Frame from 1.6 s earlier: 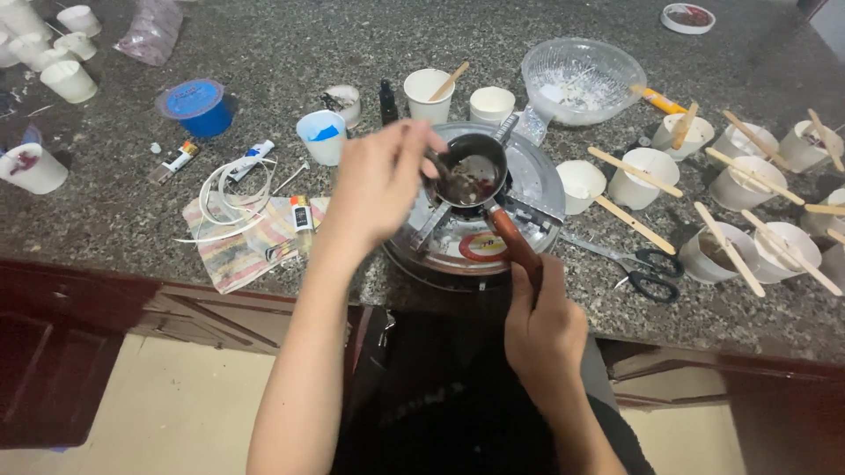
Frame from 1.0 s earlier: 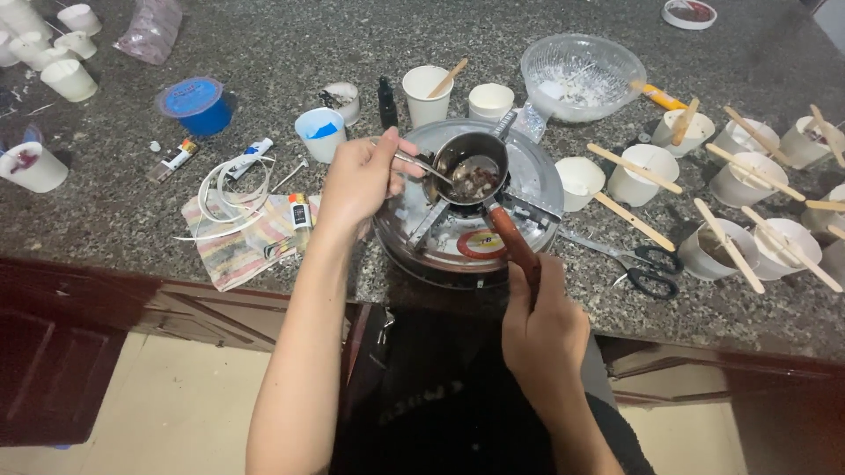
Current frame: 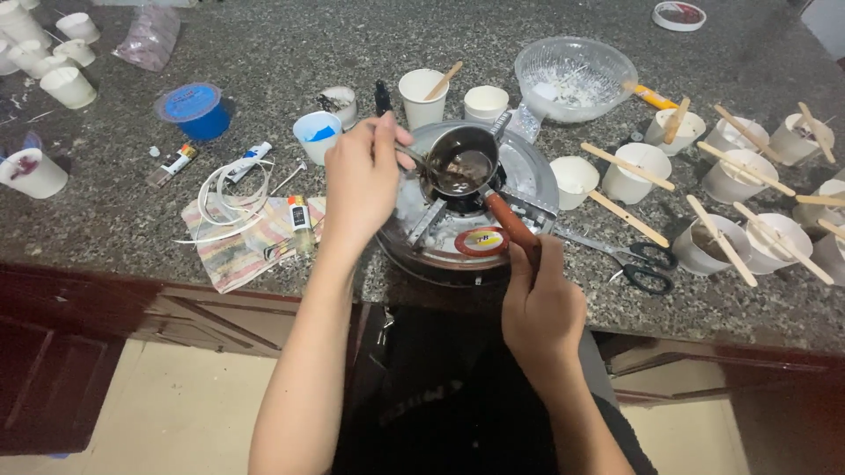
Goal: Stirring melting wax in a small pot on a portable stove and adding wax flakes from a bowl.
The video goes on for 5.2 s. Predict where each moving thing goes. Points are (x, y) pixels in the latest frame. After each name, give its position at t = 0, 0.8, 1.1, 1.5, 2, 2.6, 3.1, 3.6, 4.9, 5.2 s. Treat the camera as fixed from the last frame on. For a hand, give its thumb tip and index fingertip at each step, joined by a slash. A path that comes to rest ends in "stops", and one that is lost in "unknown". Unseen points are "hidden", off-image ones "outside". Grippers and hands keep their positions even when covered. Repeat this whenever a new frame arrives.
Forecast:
small metal pot with wooden handle: (467, 169) (468, 171) (468, 172) (467, 172) (464, 175) (468, 174) (475, 175) (481, 178) stops
metal spoon: (422, 161) (422, 161) (438, 147) (424, 161) (423, 152) (443, 163) (449, 165) hidden hidden hidden
left hand: (383, 114)/(409, 147) (392, 111)/(416, 146) (387, 110)/(420, 137) (399, 108)/(424, 148) (404, 111)/(423, 143) (422, 115)/(446, 154) (445, 130)/(457, 161) (467, 150)/(482, 170) (498, 164)/(487, 181) (494, 165)/(487, 181)
right hand: (514, 249)/(527, 249) (510, 255)/(520, 259) (512, 256)/(520, 264) (512, 257)/(523, 261) (509, 259)/(518, 268) (506, 262)/(517, 265) (518, 258)/(524, 273) (510, 262)/(517, 270) (513, 267)/(522, 267) (517, 266)/(524, 268)

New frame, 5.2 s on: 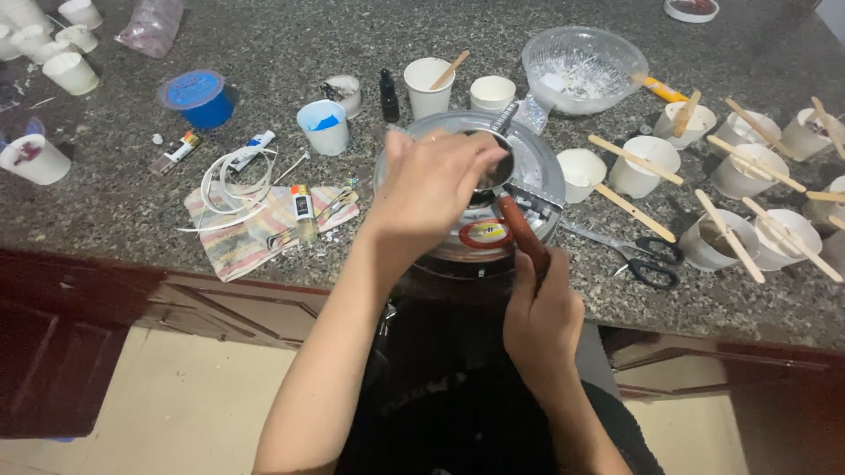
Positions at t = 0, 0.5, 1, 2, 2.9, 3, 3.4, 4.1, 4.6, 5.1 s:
left hand: (502, 155)/(493, 171) (482, 146)/(467, 181) (495, 147)/(479, 171) (499, 154)/(480, 184) (495, 155)/(479, 186) (502, 158)/(490, 187) (506, 161)/(501, 178) (482, 142)/(470, 180) (493, 148)/(492, 181) (481, 146)/(479, 179)
right hand: (522, 258)/(529, 261) (513, 263)/(527, 261) (521, 257)/(527, 263) (510, 255)/(524, 256) (513, 269)/(520, 245) (512, 270)/(519, 246) (509, 272)/(518, 246) (505, 269)/(508, 249) (494, 271)/(493, 256) (496, 269)/(495, 256)

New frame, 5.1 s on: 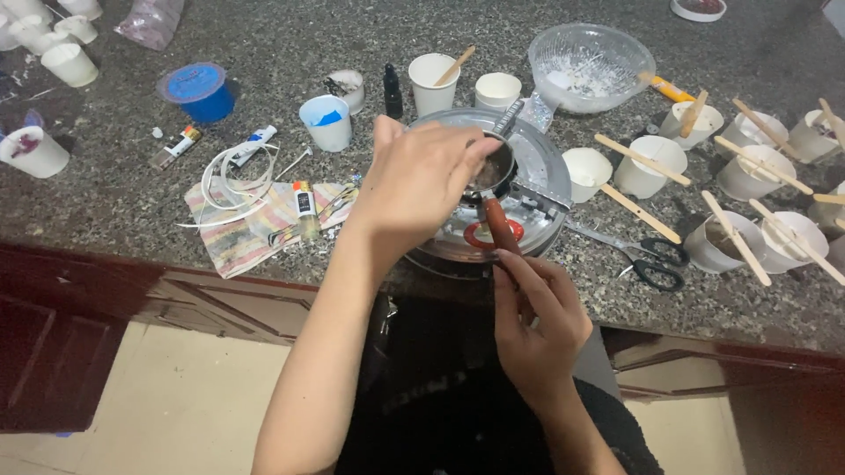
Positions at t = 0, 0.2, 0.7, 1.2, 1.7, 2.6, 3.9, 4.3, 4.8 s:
left hand: (489, 144)/(485, 178) (500, 145)/(481, 175) (527, 163)/(522, 183) (497, 146)/(475, 182) (507, 153)/(510, 156) (515, 154)/(510, 168) (477, 131)/(486, 160) (469, 121)/(456, 176) (497, 136)/(487, 189)

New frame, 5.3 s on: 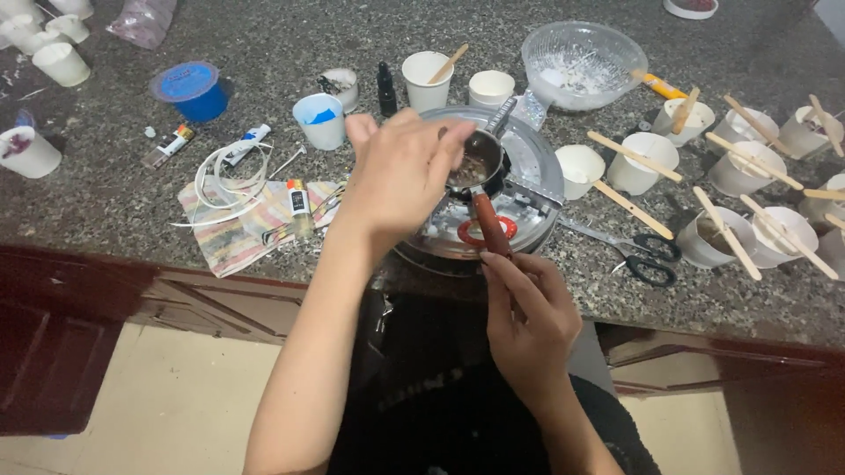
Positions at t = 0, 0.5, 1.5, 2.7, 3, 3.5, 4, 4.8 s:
small metal pot with wooden handle: (474, 165) (485, 167) (476, 163) (476, 159) (480, 161) (475, 159) (463, 156) (499, 143)
metal spoon: hidden hidden hidden hidden hidden hidden (433, 131) (450, 119)
left hand: (464, 125)/(446, 185) (486, 135)/(472, 181) (480, 132)/(465, 167) (477, 130)/(489, 131) (472, 133)/(494, 137) (469, 119)/(463, 181) (430, 100)/(423, 157) (444, 96)/(450, 92)
right hand: (490, 270)/(486, 255) (485, 271)/(484, 253) (492, 263)/(483, 244) (490, 266)/(484, 248) (483, 273)/(479, 251) (485, 266)/(481, 250) (495, 235)/(510, 209) (587, 236)/(597, 206)

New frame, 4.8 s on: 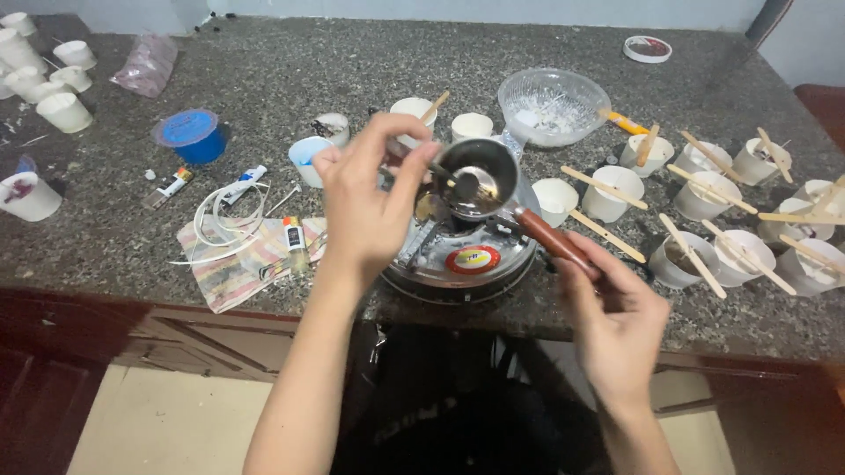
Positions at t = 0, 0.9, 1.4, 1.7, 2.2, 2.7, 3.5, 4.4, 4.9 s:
small metal pot with wooden handle: (481, 182) (568, 186) (570, 187) (593, 201) (593, 205) stops
metal spoon: (434, 169) (587, 239) stops
left hand: (429, 145)/(434, 142) (413, 140)/(409, 107) (423, 144)/(410, 106) (424, 140)/(404, 114) (423, 144)/(408, 111) (425, 146)/(403, 112) (419, 140)/(395, 92) (422, 143)/(402, 95) (425, 142)/(403, 95)
right hand: (565, 265)/(572, 237) (635, 236)/(638, 222) (641, 238)/(655, 229) (681, 243)/(705, 246) (688, 249)/(706, 243) (689, 254)/(696, 254) (696, 251)/(704, 234) (705, 266)/(712, 226) (689, 270)/(716, 222)

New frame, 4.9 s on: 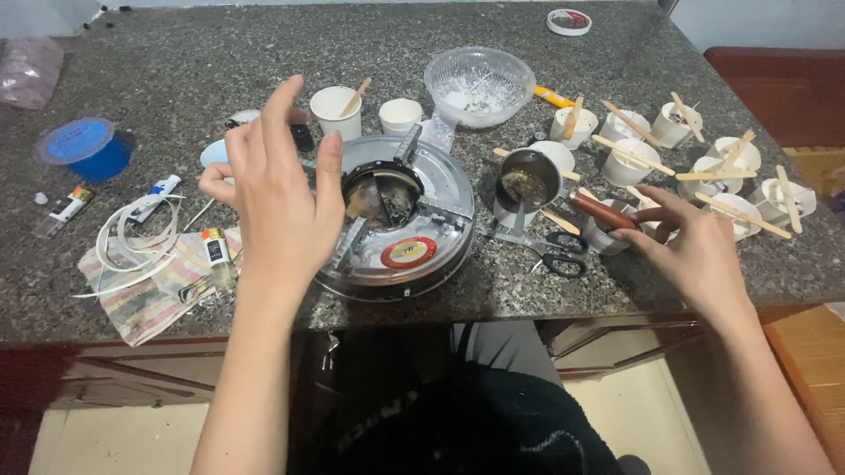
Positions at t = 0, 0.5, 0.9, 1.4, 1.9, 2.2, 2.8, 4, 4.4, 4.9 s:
lighter with orange top: (218, 256) (215, 235) (212, 220) (210, 203) (187, 155) (210, 157) (240, 163) (241, 158) (186, 165) (173, 161)
black-handled scissors: (537, 247) (537, 247) (537, 247) (537, 247) (537, 245) (535, 246) (538, 261) (498, 190) (487, 187) (496, 189)
white paper cup with blue-tinted inside: (214, 156) (214, 156) (214, 156) (214, 156) (223, 164) (232, 164) (253, 175) (228, 176) (157, 170) (151, 177)
blue wax piece: (228, 162) (228, 162) (228, 162) (228, 162) (234, 162) (243, 160) (274, 166) hidden (282, 156) (283, 155)
left hand: (328, 133)/(301, 83) (270, 133)/(246, 94) (238, 231)/(200, 271) (235, 219)/(215, 213) (259, 185)/(190, 153) (267, 184)/(224, 159) (301, 192)/(262, 170) (303, 161)/(241, 176) (251, 159)/(236, 162) (247, 151)/(206, 183)
right hand: (617, 234)/(637, 186) (632, 188)/(657, 158) (575, 168)/(588, 134) (588, 276)/(561, 254) (570, 277)/(549, 253) (579, 285)/(544, 248) (579, 290)/(564, 251) (532, 230)/(519, 181) (521, 222)/(509, 178) (526, 220)/(514, 180)

